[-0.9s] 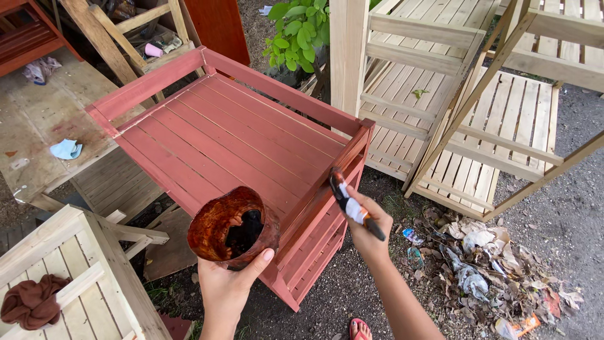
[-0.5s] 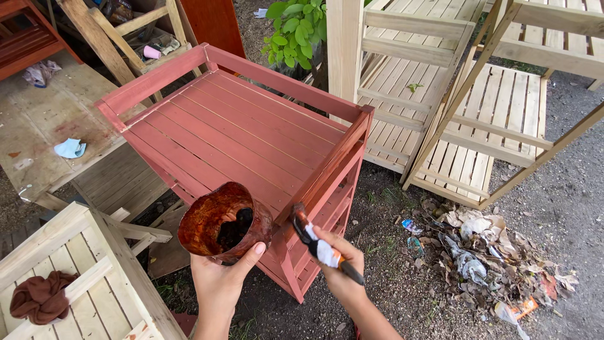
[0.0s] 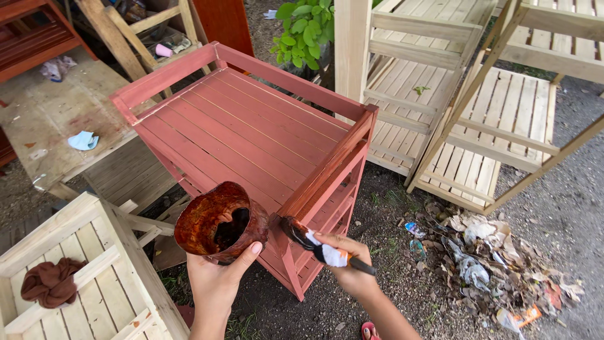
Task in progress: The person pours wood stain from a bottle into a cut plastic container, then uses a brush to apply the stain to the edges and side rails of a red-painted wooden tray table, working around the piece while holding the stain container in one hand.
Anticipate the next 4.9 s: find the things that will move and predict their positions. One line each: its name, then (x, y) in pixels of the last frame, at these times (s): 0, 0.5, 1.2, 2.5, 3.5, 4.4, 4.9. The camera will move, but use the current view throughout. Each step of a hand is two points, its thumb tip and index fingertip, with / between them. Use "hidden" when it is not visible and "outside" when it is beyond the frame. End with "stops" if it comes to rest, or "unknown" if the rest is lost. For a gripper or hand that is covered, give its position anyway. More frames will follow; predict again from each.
cut plastic stain container: (221, 224) (226, 215) (285, 193) (226, 236) (223, 241) (223, 240) (211, 248)
black-handled paintbrush: (326, 249) (349, 188) (378, 147) (310, 258) (325, 239) (306, 258) (297, 263)
left hand: (256, 245)/(224, 214) (264, 227)/(226, 206) (319, 204)/(280, 187) (265, 247)/(228, 230) (262, 250)/(221, 235) (263, 249)/(224, 233) (253, 256)/(212, 240)
right hand: (321, 258)/(316, 238) (347, 195)/(342, 179) (367, 153)/(372, 139) (308, 264)/(302, 250) (319, 245)/(318, 230) (305, 262)/(299, 249) (308, 273)/(289, 258)

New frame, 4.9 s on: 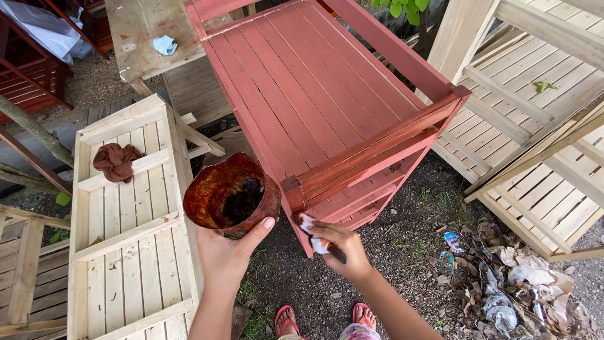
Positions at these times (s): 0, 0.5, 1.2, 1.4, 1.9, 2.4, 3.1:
cut plastic stain container: (231, 195) (229, 185) (227, 180) (223, 180) (214, 183) (257, 188) (265, 189)
black-handled paintbrush: (318, 238) (309, 232) (325, 246) (311, 223) (363, 220) (355, 217) (376, 219)
left hand: (270, 219)/(235, 187) (268, 207)/(231, 178) (268, 202)/(230, 171) (263, 202)/(223, 172) (256, 205)/(214, 175) (294, 212)/(261, 179) (299, 215)/(269, 183)
right hand: (325, 251)/(311, 230) (316, 242)/(302, 229) (329, 251)/(316, 243) (318, 225)/(303, 219) (354, 229)/(352, 210) (362, 211)/(361, 212) (382, 217)/(380, 220)

